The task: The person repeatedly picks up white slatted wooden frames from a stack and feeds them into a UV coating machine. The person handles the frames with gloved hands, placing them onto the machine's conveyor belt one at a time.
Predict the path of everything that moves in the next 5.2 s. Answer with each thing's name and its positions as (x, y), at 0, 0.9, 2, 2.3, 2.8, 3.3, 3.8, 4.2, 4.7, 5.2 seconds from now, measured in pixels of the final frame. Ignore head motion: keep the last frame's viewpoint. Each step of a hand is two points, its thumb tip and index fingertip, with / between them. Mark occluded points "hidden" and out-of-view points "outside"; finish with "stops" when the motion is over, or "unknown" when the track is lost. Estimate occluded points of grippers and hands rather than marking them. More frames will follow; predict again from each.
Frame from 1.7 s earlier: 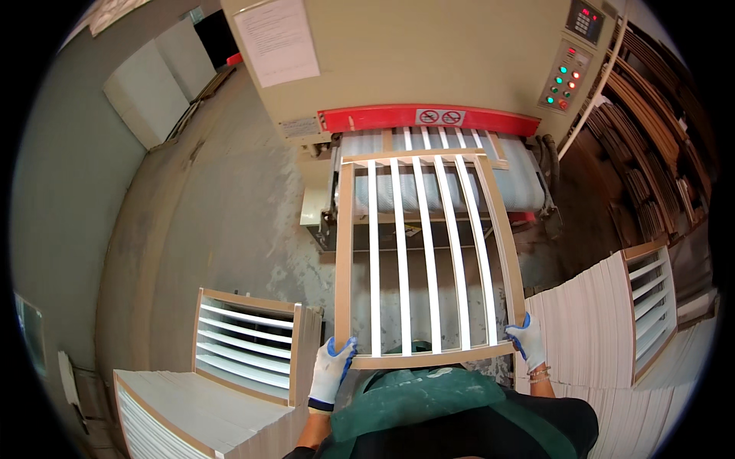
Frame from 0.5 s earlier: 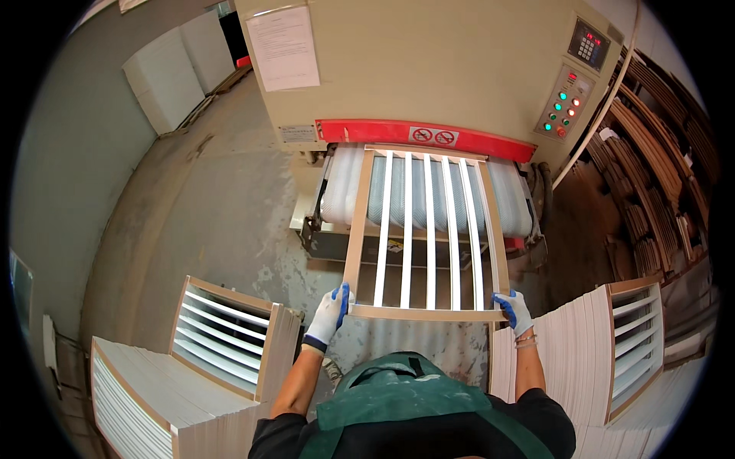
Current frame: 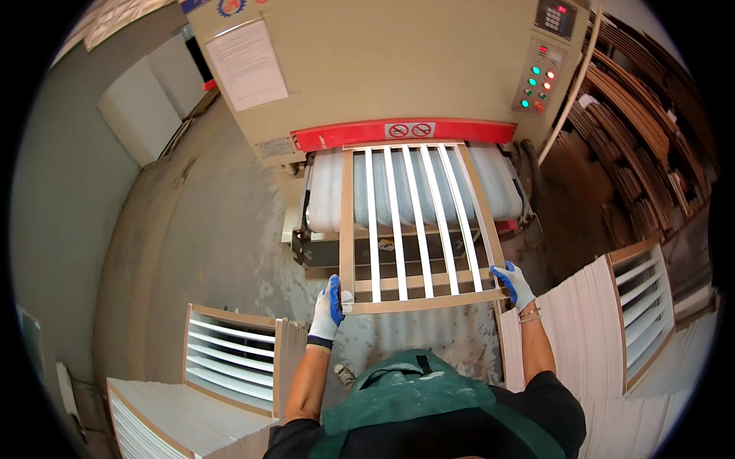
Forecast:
white slatted wooden frame: (418, 220) (431, 257) (434, 267) (433, 266) (434, 262) (429, 244) (426, 225) (427, 209) (429, 170) (429, 170)
left hand: (336, 279)/(346, 292) (357, 334)/(362, 340) (361, 350)/(361, 354) (362, 348)/(362, 354) (361, 341)/(362, 349) (358, 313)/(361, 320) (349, 326)/(356, 326) (334, 348)/(341, 346) (304, 389)/(309, 388) (287, 421)/(297, 423)
right hand: (494, 268)/(492, 266) (506, 319)/(506, 319) (505, 330)/(506, 330) (505, 329)/(506, 328) (504, 321)/(518, 310) (505, 296)/(516, 275) (499, 272)/(509, 252) (501, 255)/(508, 235) (436, 320)/(438, 324) (279, 333)/(279, 320)

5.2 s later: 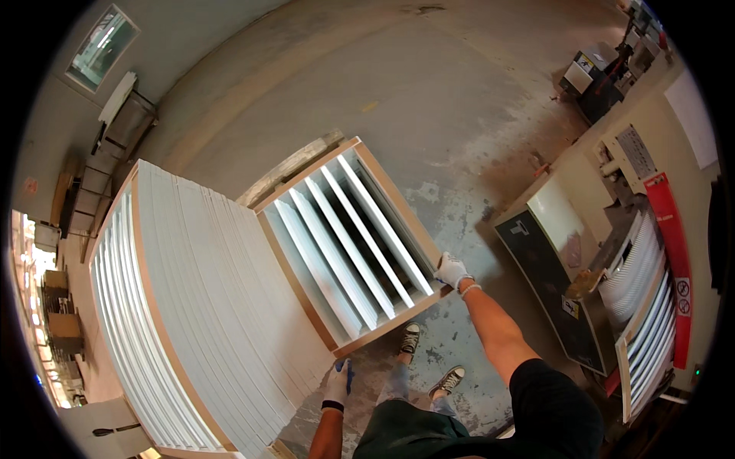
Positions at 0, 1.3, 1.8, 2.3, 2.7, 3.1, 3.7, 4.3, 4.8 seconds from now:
white slatted wooden frame: (348, 244) (624, 403) (616, 431) (634, 419) (644, 407) (638, 395) (628, 417) (613, 434) (607, 431)
left hand: (347, 361)/(350, 365) (491, 418)/(485, 415) (539, 425)/(525, 424) (570, 409)/(553, 404) (583, 384)/(566, 387) (561, 362)/(572, 346) (564, 410)/(551, 410) (542, 442)/(531, 442) (531, 438)/(520, 435)
right hand: (435, 273)/(444, 258) (564, 456)/(573, 449) outside (582, 451)/(581, 451) (597, 444)/(596, 441) (597, 442)/(594, 440) (575, 457)/(573, 456) outside outside

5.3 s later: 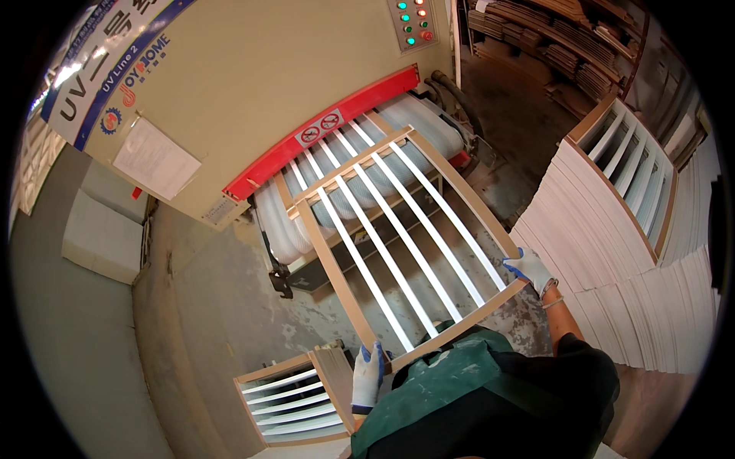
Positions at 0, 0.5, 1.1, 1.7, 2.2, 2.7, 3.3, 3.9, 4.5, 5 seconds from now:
white slatted wooden frame: (404, 238) (403, 236) (384, 220) (372, 202) (338, 191) stops
white slatted wooden frame: hidden hidden hidden hidden hidden hidden (283, 407) (261, 351) (372, 265) (382, 238)
white slatted wooden frame: (292, 402) (292, 402) (292, 402) (292, 402) (292, 402) (292, 402) (290, 401) (270, 341) (378, 256) (384, 233)
left hand: (376, 345)/(381, 348) (374, 342)/(378, 343) (360, 320)/(364, 321) (356, 334)/(365, 332) (350, 370)/(356, 365) (368, 422)/(371, 419) (368, 422)/(363, 425) (338, 418)/(338, 416) (355, 373)/(358, 378) (361, 340)/(359, 352)
right hand: (505, 262)/(510, 259) (502, 258)/(508, 254) (491, 238)/(493, 211) (474, 210)/(474, 185) (497, 175)/(493, 173) (331, 351)/(323, 334) (303, 356)/(303, 348) (340, 308)/(334, 289) (496, 280)/(497, 273) (488, 251)/(491, 248)

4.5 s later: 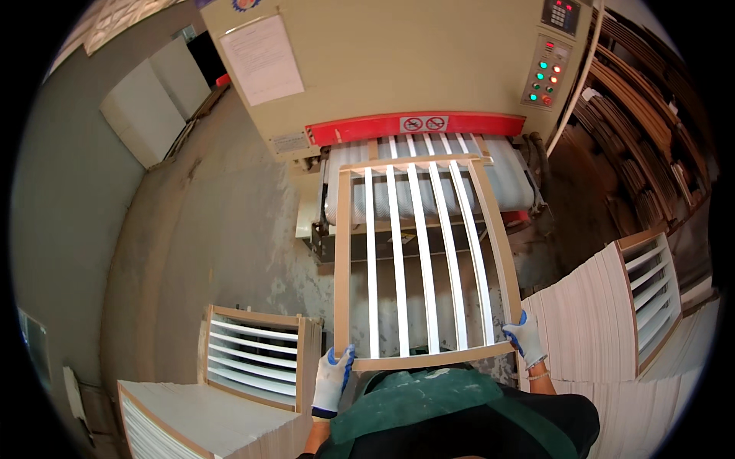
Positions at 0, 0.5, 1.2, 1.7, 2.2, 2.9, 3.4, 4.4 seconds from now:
white slatted wooden frame: (425, 259) (440, 241) (434, 214) (429, 191) stops
white slatted wooden frame: (425, 255) (439, 238) (433, 210) (434, 213) (439, 245) (460, 255) (459, 258) (454, 250)
left hand: (350, 349)/(346, 354) (371, 321)/(360, 331) (361, 290)/(369, 291) (372, 289)/(373, 290) (384, 328)/(384, 332) (385, 342)/(387, 351) (390, 344)/(388, 353) (388, 336)/(390, 343)
right hand: (506, 326)/(509, 320) (509, 299)/(511, 297) (511, 256)/(510, 261) (505, 259)/(507, 258) (525, 295)/(527, 294) (524, 315)/(526, 314) (524, 317)/(526, 316) (520, 306)/(527, 299)

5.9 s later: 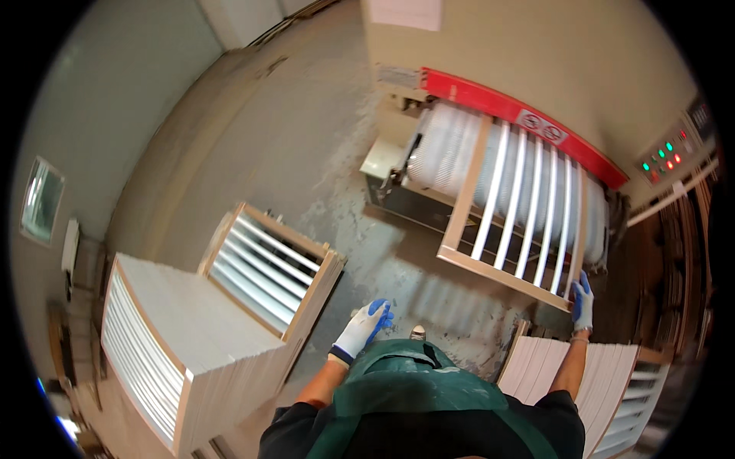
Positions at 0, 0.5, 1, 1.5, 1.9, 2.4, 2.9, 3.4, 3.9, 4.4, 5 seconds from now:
white slatted wooden frame: (525, 207) (542, 179) (542, 179) (542, 179) (542, 179) (542, 179) (542, 179) hidden hidden hidden hidden
white slatted wooden frame: hidden hidden hidden (224, 248) (230, 242) (429, 322) (544, 338) (551, 281) (582, 248) stops
white slatted wooden frame: (264, 270) (264, 270) (268, 267) (263, 260) (289, 254) (441, 250) (506, 268) (521, 237) (521, 233) (517, 260) (510, 282)
left hand: (384, 306)/(388, 305) (323, 333)/(322, 332) (305, 348)/(307, 346) (292, 337)/(292, 342) (299, 348)/(294, 342) (328, 321)/(327, 320) (398, 300)/(386, 309) (403, 289)/(400, 297) (402, 282)/(408, 261) (401, 318)/(401, 317) (394, 345)/(388, 344)
right hand: (577, 286)/(581, 274) (374, 276)/(383, 263) (330, 259)/(334, 249) (323, 249)/(328, 238) (366, 265)/(375, 248) (500, 362)/(513, 350) (525, 364)/(527, 365) (547, 334)/(549, 335) (554, 322)/(553, 319) (542, 351)/(543, 350) (533, 372)/(535, 371)

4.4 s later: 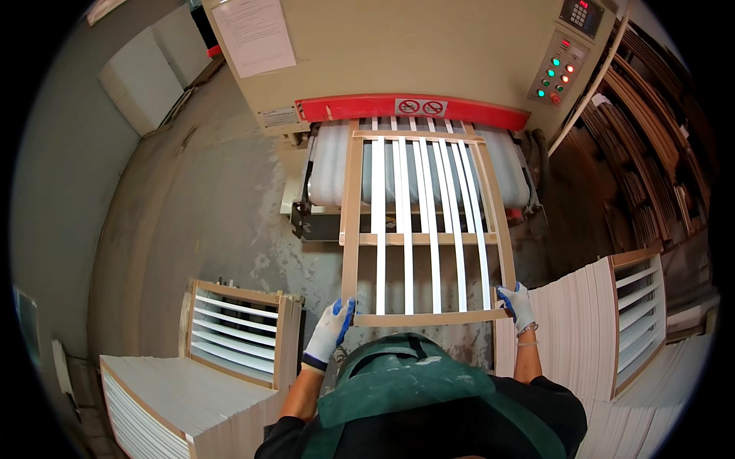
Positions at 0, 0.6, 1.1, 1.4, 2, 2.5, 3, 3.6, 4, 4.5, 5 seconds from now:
white slatted wooden frame: (427, 221) (433, 242) (436, 251) (435, 253) (434, 250) (434, 238) (430, 215) (423, 200) (418, 185) stops
left hand: (351, 307)/(353, 307) (355, 330)/(353, 334) (359, 333)/(357, 342) (360, 340)/(356, 346) (359, 335)/(356, 341) (360, 320)/(356, 322) (360, 287)/(360, 299) (347, 279)/(355, 281) (312, 349)/(314, 347) (291, 386)/(300, 387) (285, 378)/(285, 380)
right hand: (500, 288)/(502, 287) (501, 309)/(505, 308) (499, 317)/(503, 317) (498, 319)/(503, 320) (497, 317)/(502, 317) (498, 301)/(517, 285) (498, 281)/(509, 262) (499, 252)/(505, 235) (479, 290)/(480, 296) (288, 306)/(286, 288) (286, 294)/(287, 285)

